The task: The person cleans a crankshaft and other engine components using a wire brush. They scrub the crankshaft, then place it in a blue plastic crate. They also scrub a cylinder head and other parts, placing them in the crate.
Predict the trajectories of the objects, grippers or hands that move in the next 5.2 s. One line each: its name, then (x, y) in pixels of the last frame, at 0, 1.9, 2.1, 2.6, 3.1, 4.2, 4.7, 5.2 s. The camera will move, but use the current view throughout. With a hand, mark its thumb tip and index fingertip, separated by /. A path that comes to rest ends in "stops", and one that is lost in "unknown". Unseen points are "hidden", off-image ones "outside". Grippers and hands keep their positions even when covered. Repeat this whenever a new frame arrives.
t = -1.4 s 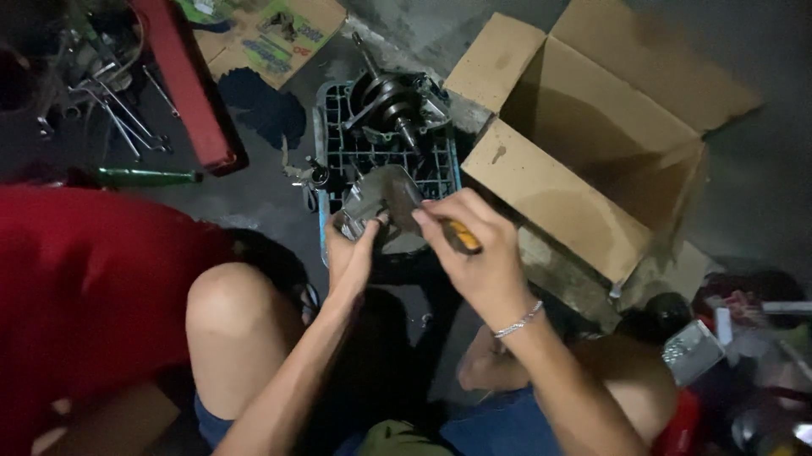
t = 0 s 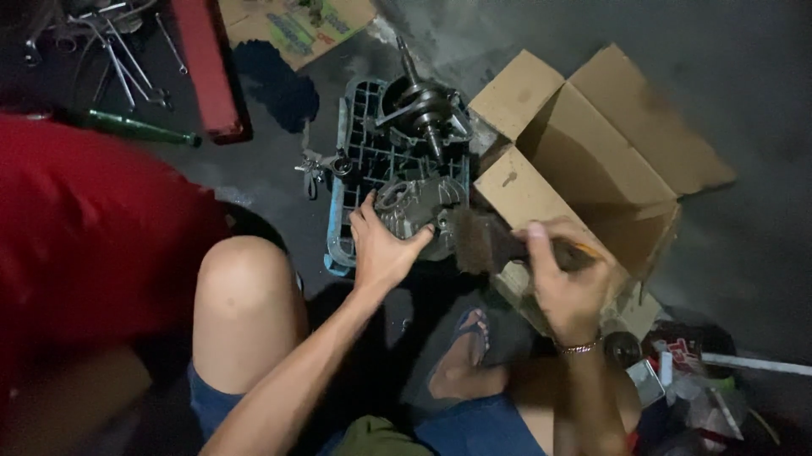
wide brush with yellow-edged handle: (510, 244) (525, 204) (512, 230) (501, 236) (505, 241) (495, 251) (467, 287) (469, 311)
finned metal cylinder head: (416, 213) (421, 212) (425, 220) (430, 216) (431, 216) (430, 216) (422, 227) (426, 232)
left hand: (429, 231)/(371, 194) (434, 241)/(380, 191) (439, 255)/(390, 194) (444, 253)/(395, 187) (445, 257)/(401, 193) (442, 251)/(398, 186) (439, 264)/(390, 198) (430, 272)/(395, 208)
right hand: (528, 221)/(521, 239) (582, 238)/(553, 229) (547, 230)/(533, 234) (540, 234)/(526, 237) (529, 241)/(516, 248) (527, 259)/(481, 277) (509, 309)/(466, 313) (474, 331)/(474, 317)

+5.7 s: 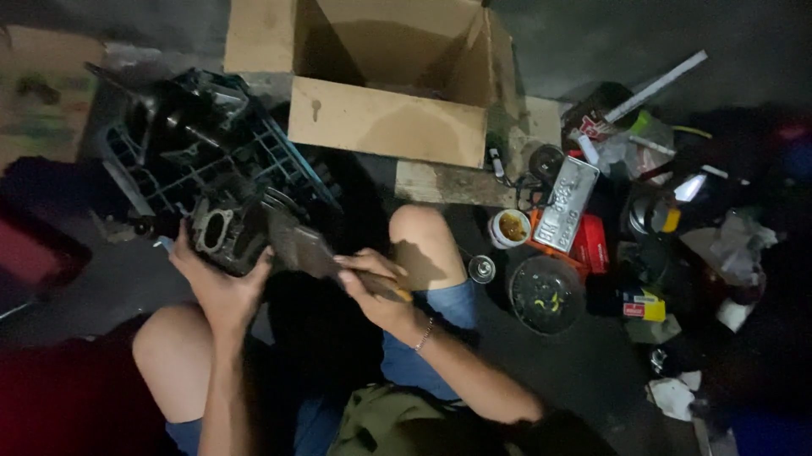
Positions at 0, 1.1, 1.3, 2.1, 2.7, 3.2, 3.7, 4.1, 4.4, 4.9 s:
wide brush with yellow-edged handle: (325, 260) (354, 261) (402, 231) (405, 256) (538, 247) (466, 204) (370, 248) (285, 300) (247, 343) (332, 290)
finned metal cylinder head: (231, 232) (218, 232) (179, 265) (336, 310) (341, 295) (326, 312) stops
round metal drum with small gear: hidden hidden (270, 226) (270, 226) (270, 226) (264, 227) (206, 258) (210, 306) (219, 304) (236, 307)
left hand: (276, 251)/(183, 223) (224, 244)/(166, 239) (150, 312)/(162, 278) (324, 303)/(316, 287) (363, 307)/(332, 292) (301, 245)/(243, 196) (229, 242)/(191, 241) (194, 294)/(232, 271) (216, 296)/(250, 276) (216, 292)/(242, 275)
right hand: (350, 263)/(354, 264) (381, 256)/(370, 258) (434, 230)/(413, 237) (430, 251)/(418, 257) (625, 320)/(634, 281) (486, 210)/(507, 203) (358, 223)/(368, 248) (335, 283)/(331, 284) (268, 350)/(263, 348) (343, 269)/(351, 278)

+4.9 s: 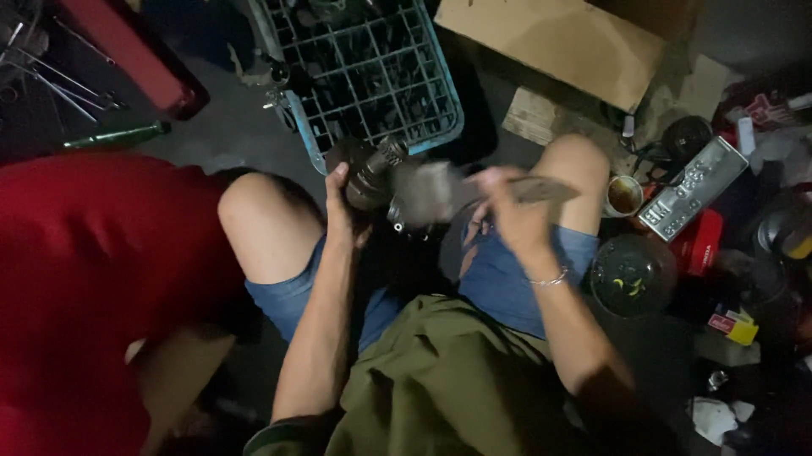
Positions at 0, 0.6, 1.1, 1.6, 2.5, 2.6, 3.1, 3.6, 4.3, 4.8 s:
wide brush with yellow-edged handle: (459, 191) (545, 165) (543, 155) (523, 153) (517, 146) (522, 138) (522, 150) (510, 147) (504, 154) (513, 145)
round metal drum with small gear: (364, 176) (429, 196) (468, 197) hidden hidden hidden hidden (483, 187) stops
steel crankshaft: outside outside outside outside outside outside outside outside (391, 128) (414, 149)
left hand: (343, 158)/(361, 153) (455, 223)/(415, 176) (467, 190)/(468, 176) (466, 192)/(467, 177) outside/(365, 12) outside/(374, 25) outside (357, 33)/(367, 52) (398, 161)/(399, 181) (402, 179)/(402, 188)
right hand: (478, 173)/(482, 185) (565, 151)/(554, 167) (582, 137)/(565, 149) (555, 131)/(547, 151) (560, 117)/(538, 155) (558, 114)/(541, 152) (548, 120)/(531, 147) (538, 124)/(529, 142) (543, 122)/(550, 140) (551, 125)/(532, 159)

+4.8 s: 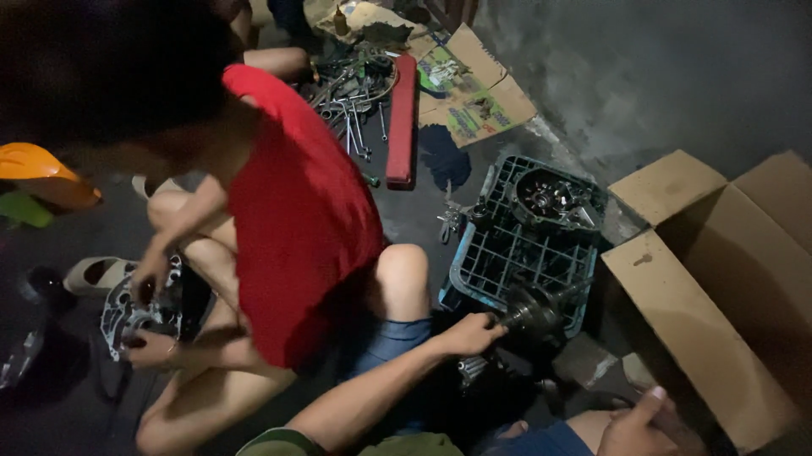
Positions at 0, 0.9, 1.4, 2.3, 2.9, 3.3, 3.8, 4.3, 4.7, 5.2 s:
wide brush with yellow-edged handle: (612, 377) (561, 343) (566, 344) (561, 357) (533, 348) (540, 347) (595, 362) (593, 377) (594, 391) outside
steel crankshaft: (530, 314) (535, 297) (540, 291) (519, 280) (521, 296) (517, 298) (522, 293) (519, 304) (529, 353) (530, 365)
left hand: (505, 326)/(498, 333) (555, 324)/(516, 268) (554, 325)/(520, 269) (532, 295)/(501, 264) (524, 326)/(512, 266) (511, 322)/(525, 267) (531, 304)/(518, 272) (528, 337)/(528, 286) (500, 362)/(523, 344) (503, 380)/(529, 345)
right hand: (658, 388)/(622, 403) (573, 331)/(561, 346) (584, 333)/(568, 343) (587, 361)/(570, 362) (541, 341)/(532, 346) (558, 349)/(545, 351) (630, 382)/(611, 383) (629, 401)/(619, 399) (631, 407)/(613, 401) outside

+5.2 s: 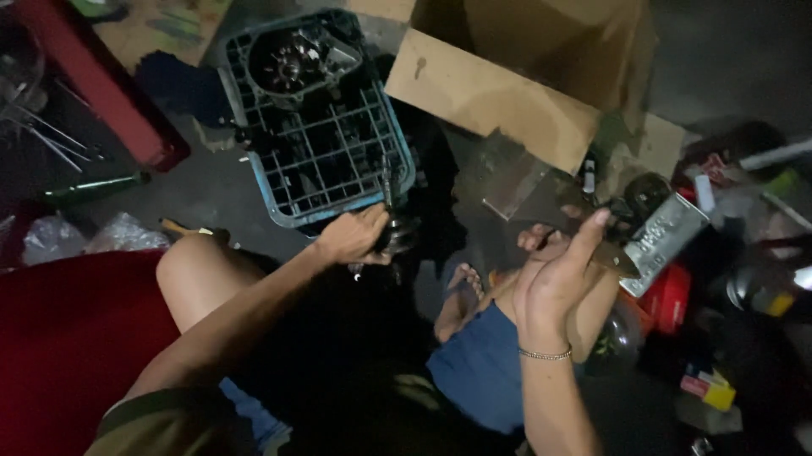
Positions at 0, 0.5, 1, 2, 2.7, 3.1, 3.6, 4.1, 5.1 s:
wide brush with yellow-edged handle: (543, 209) (494, 197) (473, 189) (373, 147) (382, 239) (399, 243) (446, 228) (480, 223) (395, 191)
steel crankshaft: (396, 229) (373, 199) (345, 160) (331, 151) (331, 151) (331, 151) (340, 147) (342, 165) (264, 176)
left hand: (386, 259)/(385, 213) (377, 205)/(356, 187) (325, 149)/(322, 159) (233, 125)/(267, 113) (350, 234)/(338, 195) (368, 242)/(356, 212) (351, 134)/(350, 122) (337, 137)/(340, 134) (146, 161)/(184, 165)
right hand: (603, 213)/(563, 207) (555, 199)/(520, 201) (529, 193)/(498, 197) (377, 124)/(375, 137) (346, 235)/(346, 223) (363, 243)/(364, 236) (443, 191)/(436, 190) (490, 180)/(478, 185) (457, 170)/(418, 165)

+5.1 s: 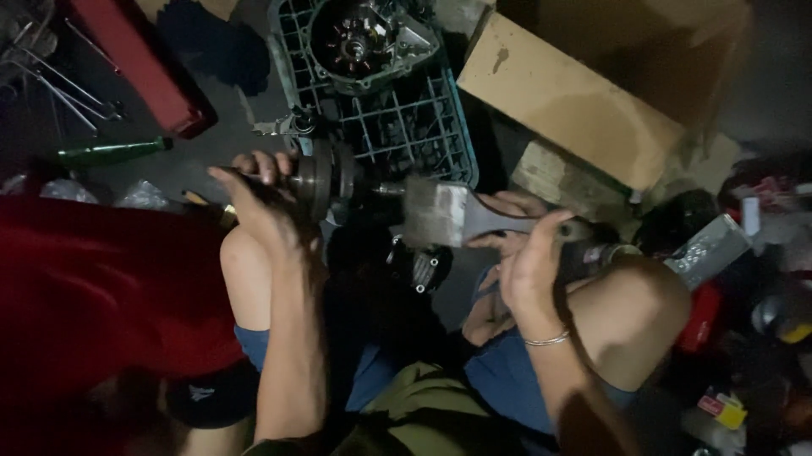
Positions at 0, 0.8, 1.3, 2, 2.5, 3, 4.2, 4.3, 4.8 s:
wide brush with yellow-edged handle: (480, 218) (438, 221) (454, 220) (434, 224) (446, 225) (454, 223) (431, 234) (432, 240) (438, 238)
steel crankshaft: (325, 180) (354, 186) (359, 192) (359, 181) stops
left hand: (216, 169)/(257, 175) (266, 167)/(303, 173) (274, 164)/(309, 173) (276, 152)/(310, 162) (275, 151)/(310, 156) (273, 154)/(310, 160) (277, 154)/(312, 164) (277, 151)/(311, 161) (271, 155)/(311, 166)
right hand: (560, 207)/(505, 190) (466, 210)/(454, 214) (473, 213)/(459, 215) (457, 216)/(448, 224) (457, 220)/(448, 226) (457, 211)/(450, 220) (438, 219)/(428, 226) (437, 223)/(431, 230) (441, 221)/(437, 230)

